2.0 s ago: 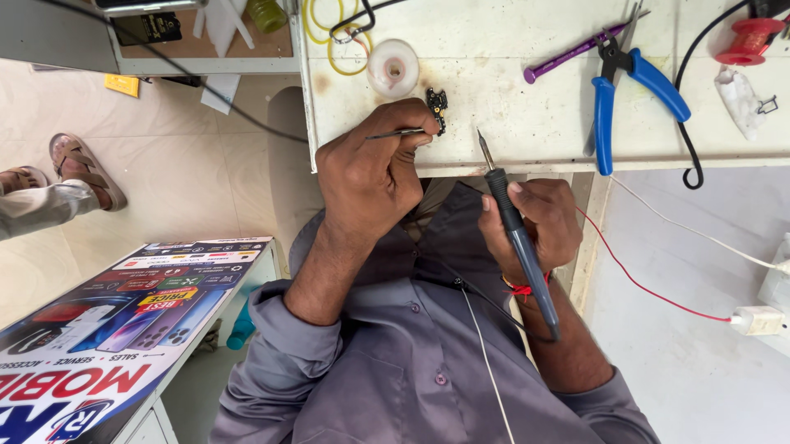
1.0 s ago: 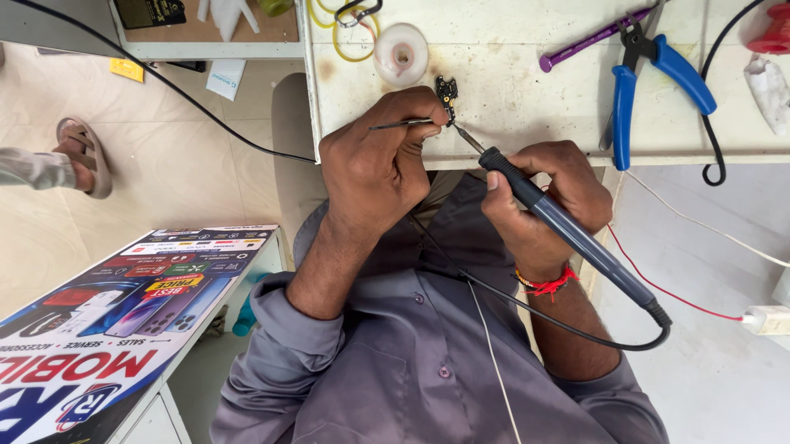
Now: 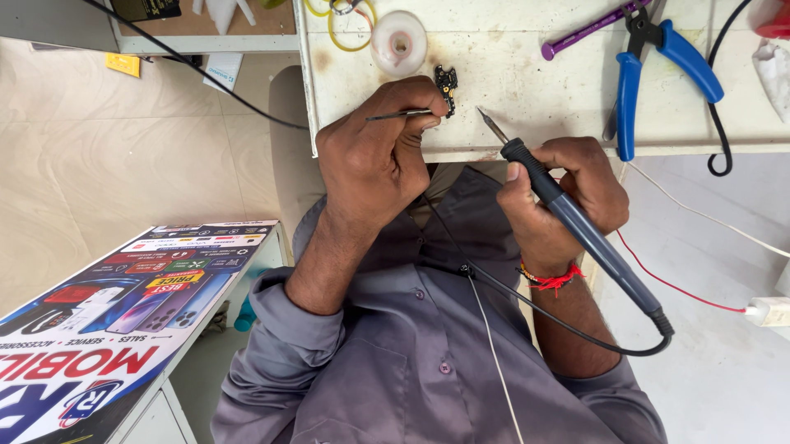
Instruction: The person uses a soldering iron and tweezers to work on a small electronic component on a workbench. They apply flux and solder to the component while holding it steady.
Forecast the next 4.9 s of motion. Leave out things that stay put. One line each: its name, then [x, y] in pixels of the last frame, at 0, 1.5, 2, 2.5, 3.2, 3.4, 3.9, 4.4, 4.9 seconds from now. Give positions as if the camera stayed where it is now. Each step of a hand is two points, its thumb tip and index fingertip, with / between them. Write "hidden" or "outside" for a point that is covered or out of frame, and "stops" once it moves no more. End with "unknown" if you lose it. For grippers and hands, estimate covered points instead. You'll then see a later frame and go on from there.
soldering iron: [573, 217] [547, 220] [566, 202] [569, 200] [575, 201] [580, 197] [585, 187] [584, 192] [573, 199]
left hand: [416, 106]/[416, 133] [409, 108]/[425, 117] stops
right hand: [511, 160]/[540, 156] [480, 163]/[513, 156] [494, 150]/[521, 142] [492, 148]/[520, 144] [499, 149]/[524, 141] [505, 146]/[529, 140] [503, 137]/[526, 135] [504, 141]/[526, 139] [494, 155]/[519, 140]

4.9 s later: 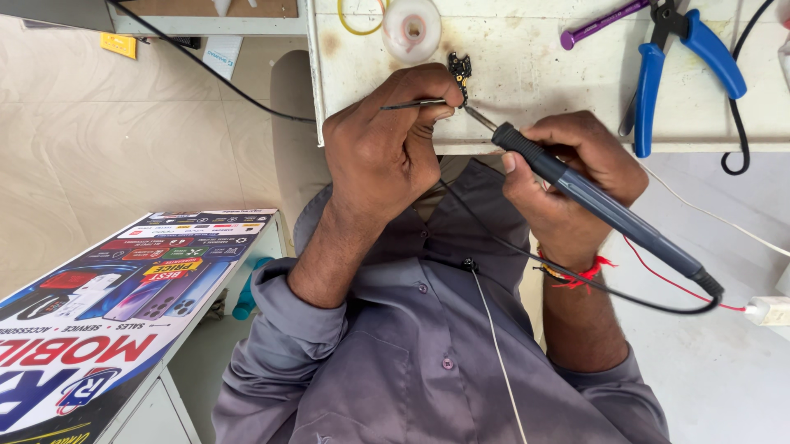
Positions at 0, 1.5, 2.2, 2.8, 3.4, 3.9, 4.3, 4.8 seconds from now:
soldering iron: [588, 196] [615, 115] [622, 96] [637, 101] [626, 94] [626, 93] [669, 153] [667, 144]
right hand: [506, 150]/[533, 134] [532, 131]/[537, 96] [536, 111]/[548, 83] [541, 101]/[563, 82] [528, 96]/[547, 77] [533, 100]/[552, 81] [599, 111]/[624, 88] [601, 83]/[639, 59]

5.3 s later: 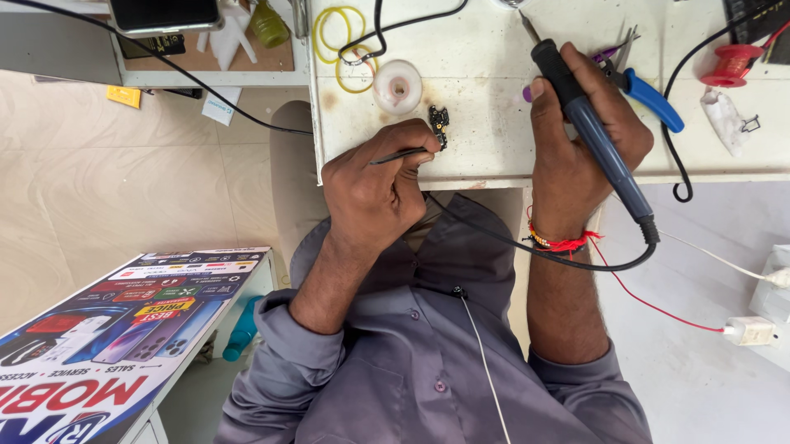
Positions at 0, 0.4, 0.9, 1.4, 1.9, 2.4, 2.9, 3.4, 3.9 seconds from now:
soldering iron: [588, 123] [586, 123] [577, 173] [551, 252] [527, 253] [541, 251] [548, 251] [550, 249] [566, 237]
left hand: [416, 141]/[422, 153] [417, 142]/[425, 150] [418, 142]/[426, 151] [416, 142]/[420, 158] [415, 142]/[409, 170] [415, 142]/[414, 164] stops
right hand: [532, 80]/[571, 48] [533, 78]/[570, 45] [540, 127]/[568, 102] [530, 232]/[556, 190] [500, 227]/[521, 217] [522, 226]/[541, 215] [525, 217]/[540, 208] [525, 213]/[541, 206] [525, 208]/[551, 196]

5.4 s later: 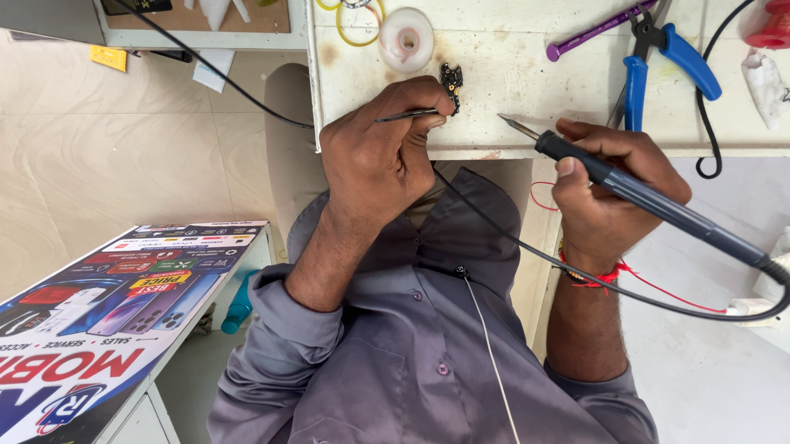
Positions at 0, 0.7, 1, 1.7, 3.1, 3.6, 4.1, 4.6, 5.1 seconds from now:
soldering iron: [636, 192] [639, 186] [639, 185] [640, 183] [637, 181] [635, 182] [639, 180] [652, 161] [629, 124]
left hand: [423, 104]/[428, 125] [424, 104]/[424, 130] [422, 104]/[428, 122] [426, 103]/[429, 122] [423, 103]/[429, 123] [424, 103]/[430, 123] [422, 103]/[432, 120] [419, 107]/[431, 121] [416, 107]/[435, 110]
right hand: [562, 148]/[582, 142] [561, 146]/[581, 145] [561, 148]/[582, 149] [562, 142]/[581, 147] [558, 145]/[578, 145] [553, 145]/[575, 144] [562, 150]/[580, 152] [616, 141]/[606, 159] [570, 100]/[572, 118]

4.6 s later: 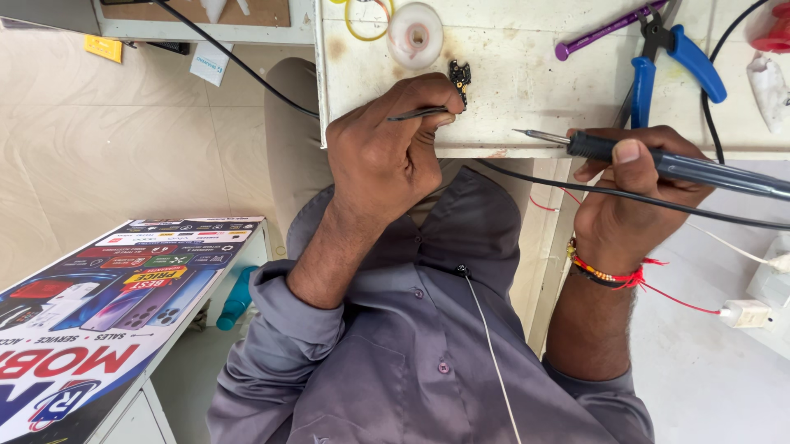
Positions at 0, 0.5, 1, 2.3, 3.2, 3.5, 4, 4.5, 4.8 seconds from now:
soldering iron: [660, 163] [642, 126] [620, 103] stops
left hand: [428, 103]/[440, 117] [424, 103]/[445, 107] [421, 108]/[445, 101] stops
right hand: [625, 142]/[613, 160] [583, 100]/[583, 118] [546, 80]/[561, 101] [546, 79]/[559, 111] [542, 83]/[557, 108] [546, 81]/[562, 110] [554, 81]/[565, 108] [551, 81]/[565, 110] [545, 78]/[560, 107]

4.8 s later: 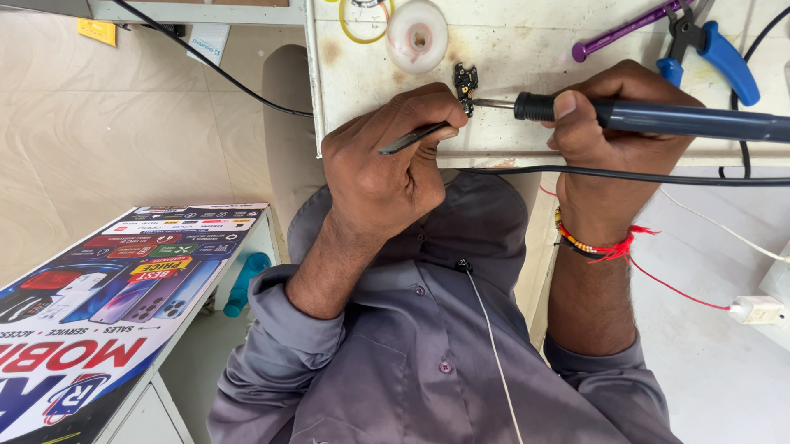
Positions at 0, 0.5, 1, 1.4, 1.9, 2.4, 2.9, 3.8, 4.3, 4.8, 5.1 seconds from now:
soldering iron: [638, 116] [639, 115] [649, 112] [694, 168] [669, 225] [664, 227] [662, 226] [655, 227] [611, 217] [618, 215] [627, 216]
black tweezers: [415, 136] [415, 136] [419, 136] [423, 135] [384, 143] [378, 139] [380, 131] [376, 59] [385, 159] [381, 148] [396, 143]
small black circuit board: [465, 89] [465, 89] [470, 88] [475, 97] [471, 96] [471, 96] [469, 87] [472, 122] [472, 122] [458, 122] [461, 122]
left hand: [432, 111]/[453, 114] [429, 112]/[452, 116] [434, 111]/[455, 116] [446, 125]/[449, 139] [395, 136]/[425, 111] [379, 131]/[424, 108] [405, 124]/[423, 99] [418, 93]/[396, 61] [428, 155]/[413, 145] [424, 136]/[413, 127] [429, 130]/[429, 124]
right hand: [555, 88]/[570, 116] [557, 90]/[571, 120] [572, 89]/[583, 115] [670, 141]/[645, 130] [645, 199]/[645, 167] [637, 198]/[635, 167] [634, 198]/[637, 164] [619, 201]/[629, 163] [544, 176]/[562, 154] [563, 175]/[580, 154] [577, 184]/[593, 156]

